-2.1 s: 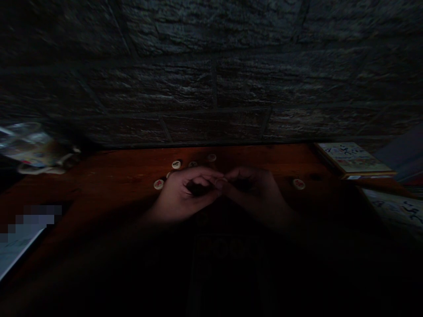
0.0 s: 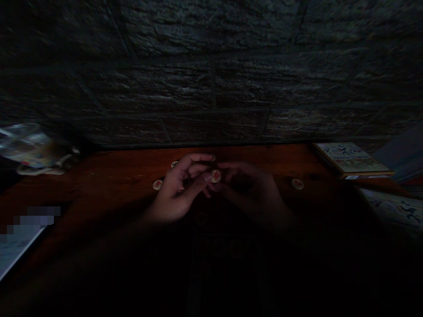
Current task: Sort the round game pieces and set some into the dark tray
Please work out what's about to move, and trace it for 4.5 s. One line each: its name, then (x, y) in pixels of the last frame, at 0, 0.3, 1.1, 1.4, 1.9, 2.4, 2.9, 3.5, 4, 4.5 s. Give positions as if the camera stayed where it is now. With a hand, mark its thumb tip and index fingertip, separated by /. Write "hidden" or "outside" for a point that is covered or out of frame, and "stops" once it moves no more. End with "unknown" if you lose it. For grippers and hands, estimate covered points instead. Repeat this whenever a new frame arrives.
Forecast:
round wooden game piece with red character: (215, 176) (217, 178) (217, 181) (217, 182) (217, 183) (222, 179) (224, 178) (224, 177) (231, 184) (253, 195)
left hand: (215, 175)/(214, 160) (216, 176)/(216, 162) (218, 180)/(217, 168) (214, 177)/(217, 167) (210, 176)/(214, 167) (208, 173)/(213, 166) (208, 174)/(215, 167) (201, 158)/(208, 159) (193, 160)/(202, 170) (201, 213)/(207, 219)
right hand: (215, 186)/(215, 170) (215, 186)/(210, 174) (215, 192)/(211, 181) (216, 191)/(213, 183) (216, 193)/(215, 185) (221, 189)/(221, 177) (222, 185)/(222, 178) (225, 187)/(221, 176) (230, 197)/(226, 187) (255, 205)/(248, 192)

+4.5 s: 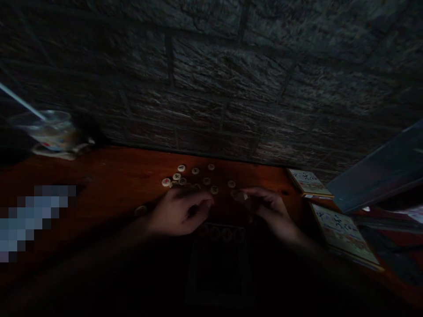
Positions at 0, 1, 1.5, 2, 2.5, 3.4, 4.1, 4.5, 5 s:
round wooden game piece with red character: (243, 196) (240, 206) (236, 219) (209, 246) hidden hidden hidden hidden (201, 249)
left hand: (207, 204)/(209, 209) (210, 208)/(211, 212) (210, 209)/(209, 215) (207, 214)/(202, 221) (208, 213)/(206, 221) (208, 213)/(204, 221) (207, 210)/(204, 217) (205, 200)/(198, 211) (189, 172)/(174, 187)
right hand: (244, 202)/(238, 194) (237, 215)/(237, 204) (235, 229)/(232, 215) (218, 249)/(209, 247) (211, 255)/(195, 248) (211, 261)/(196, 253) (217, 252)/(202, 250) (222, 251)/(207, 251) (256, 182)/(258, 197)

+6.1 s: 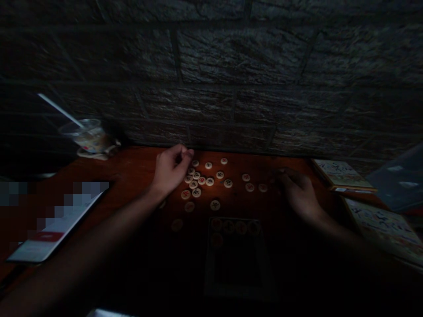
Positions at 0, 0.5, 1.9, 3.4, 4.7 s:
round wooden game piece with black character: (195, 163) (195, 163) (195, 163) (232, 167) (234, 180)
left hand: (191, 152)/(186, 164) (203, 172)/(205, 177) (177, 151)/(180, 151) (234, 171)/(234, 163) (236, 182)/(238, 178)
right hand: (273, 171)/(273, 179) (273, 172)/(270, 181) (275, 173)/(273, 185) (250, 170)/(243, 174) (231, 180)/(233, 182)

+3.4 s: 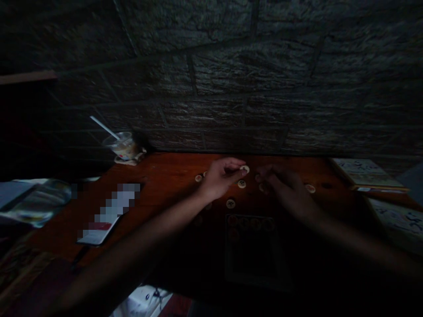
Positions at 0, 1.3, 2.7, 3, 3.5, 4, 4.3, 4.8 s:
round wooden game piece with black character: (245, 169) (247, 180) stops
left hand: (246, 172)/(246, 165) (249, 182)/(251, 179) (250, 184)/(253, 175) (251, 185)/(253, 175) (249, 183)/(250, 174) (251, 183)/(252, 178) (250, 189)/(254, 178) (250, 182)/(250, 176)
right hand: (261, 171)/(256, 175) (244, 181)/(247, 183) (245, 179)/(246, 180) (245, 179)/(247, 182) (246, 181)/(246, 181) (247, 178)/(248, 185) (244, 182)/(248, 182) (247, 178)/(245, 182)

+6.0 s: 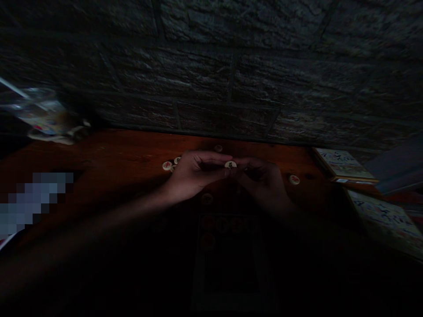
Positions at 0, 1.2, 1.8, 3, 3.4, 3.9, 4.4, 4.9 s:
left hand: (234, 173)/(234, 160) (236, 179)/(238, 165) (233, 169)/(234, 162) (233, 172)/(231, 159) (233, 173)/(231, 157) (233, 167)/(234, 172) stops
right hand: (226, 172)/(228, 170) (229, 168)/(232, 174) (225, 172)/(227, 171) (226, 176)/(227, 166) (227, 176)/(226, 162) stops

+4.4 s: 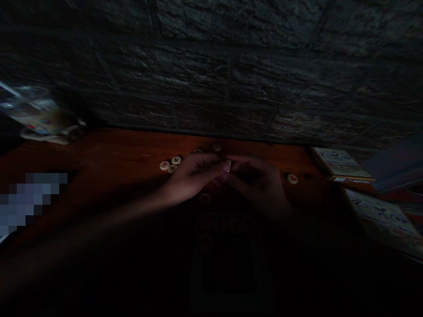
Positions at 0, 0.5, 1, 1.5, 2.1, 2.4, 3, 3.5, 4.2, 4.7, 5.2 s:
left hand: (231, 165)/(232, 172) (231, 166)/(231, 173) (232, 166)/(232, 174) (232, 168)/(231, 173) (232, 170)/(231, 174) (231, 166)/(231, 173) (231, 167)/(232, 171) (229, 166)/(231, 166) (231, 168)/(230, 163) (230, 167)/(229, 166) (232, 170)/(232, 161)
right hand: (223, 178)/(224, 159) (224, 176)/(224, 161) (224, 176)/(224, 163) (224, 176)/(224, 164) (225, 177)/(225, 163) (225, 177)/(224, 162) (225, 177)/(224, 162) (225, 172)/(223, 160) (229, 167)/(224, 160) (224, 171)/(227, 170) (227, 169)/(225, 166)

